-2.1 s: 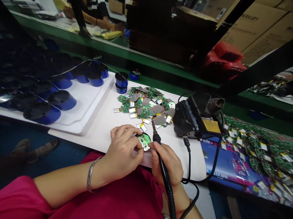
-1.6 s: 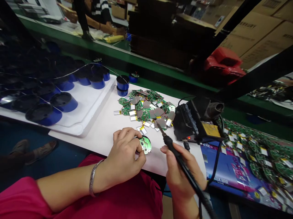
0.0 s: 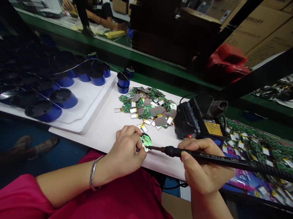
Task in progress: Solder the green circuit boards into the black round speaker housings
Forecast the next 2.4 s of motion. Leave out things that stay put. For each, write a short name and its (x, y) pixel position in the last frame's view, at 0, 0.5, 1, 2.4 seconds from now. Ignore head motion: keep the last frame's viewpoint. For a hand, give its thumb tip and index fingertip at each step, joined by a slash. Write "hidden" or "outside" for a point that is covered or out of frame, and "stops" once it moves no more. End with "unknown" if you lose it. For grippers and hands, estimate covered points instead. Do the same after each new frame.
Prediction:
black soldering iron: (201, 158) (204, 161) (206, 156) (199, 149)
round speaker housing with green circuit board: (146, 142) (146, 142) (146, 142) (149, 127)
left hand: (139, 148)/(141, 152) (139, 149)/(141, 152) (140, 148)/(141, 152) (141, 134)/(152, 122)
right hand: (181, 150)/(188, 152) (186, 154)/(193, 154) (193, 149)/(193, 146) (190, 137)/(193, 131)

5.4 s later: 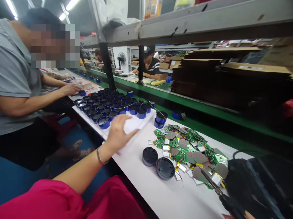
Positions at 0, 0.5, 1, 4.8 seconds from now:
black round speaker housing: (103, 123) (104, 122) (125, 140) (140, 147)
left hand: (138, 131)/(132, 119) (120, 117)/(109, 114) (128, 147)/(127, 132) (112, 113)/(103, 106)

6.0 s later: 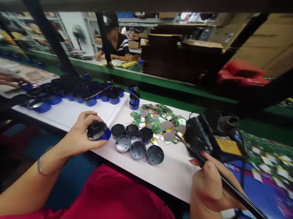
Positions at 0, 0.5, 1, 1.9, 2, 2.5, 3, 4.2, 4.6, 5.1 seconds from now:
black soldering iron: (211, 168) outside (262, 192) (203, 124) (198, 116) (160, 100) (166, 103) (187, 106) (192, 106) (193, 108)
black round speaker housing: (98, 131) (193, 193) (177, 164) stops
black round speaker housing: (92, 117) (183, 158) (168, 146) stops
thin silver solder wire: (112, 86) (112, 86) (112, 86) (115, 88) (113, 88) (118, 89) (132, 86) (111, 86) stops
left hand: (105, 140)/(102, 123) (187, 208)/(196, 178) (174, 154)/(171, 139) (147, 98)/(144, 97) (147, 98)/(144, 96) (148, 95)/(149, 96) (125, 82)/(126, 85) (139, 100)/(139, 103) (140, 96)/(141, 99) (144, 98)/(143, 101)
right hand: (208, 161)/(208, 156) outside (268, 195)/(260, 181) (192, 115)/(192, 109) (184, 102)/(183, 98) (153, 95)/(151, 96) (160, 99)/(158, 101) (180, 101)/(181, 102) (184, 101)/(186, 103) (186, 103)/(187, 104)

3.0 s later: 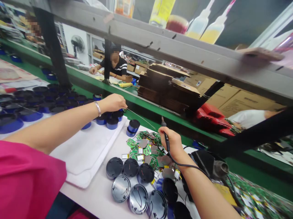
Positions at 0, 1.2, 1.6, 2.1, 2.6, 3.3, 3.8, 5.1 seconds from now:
black soldering iron: (166, 137) (189, 148) (193, 149) (194, 151) (192, 151) (190, 150) (231, 177) outside
thin silver solder wire: (130, 111) (111, 110) (110, 111) (110, 111) (109, 112) (110, 112) (113, 113) (121, 121)
left hand: (126, 108)/(126, 110) (138, 129)/(138, 132) (140, 125)/(140, 127) (143, 128)/(141, 129) (143, 128)/(142, 129) (143, 127)/(142, 128) (146, 129)/(146, 123) (172, 163)/(171, 160)
right hand: (161, 133)/(158, 134) (182, 141)/(182, 141) (186, 143)/(187, 143) (188, 145)/(187, 144) (184, 144)/(183, 144) (183, 143)/(181, 143) (225, 168)/(221, 162) outside

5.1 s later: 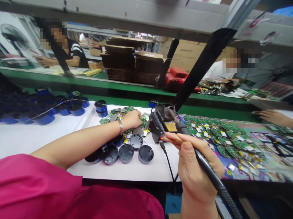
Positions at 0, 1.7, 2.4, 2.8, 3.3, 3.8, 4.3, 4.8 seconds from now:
black soldering iron: (197, 152) (214, 175) (164, 168) (159, 174) (163, 175) (164, 172) (162, 171) (161, 168)
black round speaker housing: (146, 154) (146, 156) (143, 159) (143, 161) (144, 160) (144, 160) (143, 158) (142, 157)
green circuit board: (143, 120) (177, 149) (148, 150) (147, 156) (151, 155) (149, 156) (154, 157) (153, 150)
left hand: (141, 123)/(140, 121) (150, 168)/(152, 145) (141, 155)/(145, 157) (144, 155)/(148, 156) (147, 156)/(150, 157) (146, 157)/(150, 160) (141, 152)/(144, 155) (138, 150)/(140, 152)
right hand: (184, 141)/(179, 135) (186, 160)/(190, 151) (152, 157)/(154, 154) (149, 164)/(150, 163) (152, 163)/(153, 160) (152, 160)/(152, 156) (158, 170)/(153, 164) (154, 163)/(151, 157)

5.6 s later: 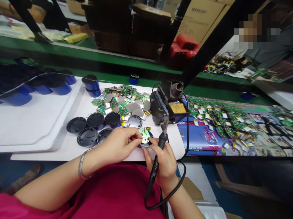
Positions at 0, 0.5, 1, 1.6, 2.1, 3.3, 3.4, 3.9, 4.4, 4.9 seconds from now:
black soldering iron: (158, 155) (160, 156) (167, 160) (155, 152) (167, 159) (171, 158) (170, 157) (168, 155) stops
green circuit board: (145, 135) (145, 134) (146, 135) (144, 135) (148, 139) stops
left hand: (141, 141)/(142, 144) (143, 140)/(144, 143) (143, 139)/(145, 142) (143, 137)/(145, 140) (146, 139)/(147, 142) (147, 139)/(149, 141) (148, 139)/(149, 141) (148, 139)/(150, 142) (148, 139)/(149, 141) (149, 140)/(152, 141)
right hand: (145, 150)/(148, 147) (151, 146)/(151, 143) (155, 151)/(156, 149) (151, 149)/(145, 143) (156, 153)/(154, 149) (156, 145)/(158, 144) (156, 145)/(159, 142) (154, 143)/(156, 139) (154, 143)/(157, 139) (154, 143)/(156, 141)

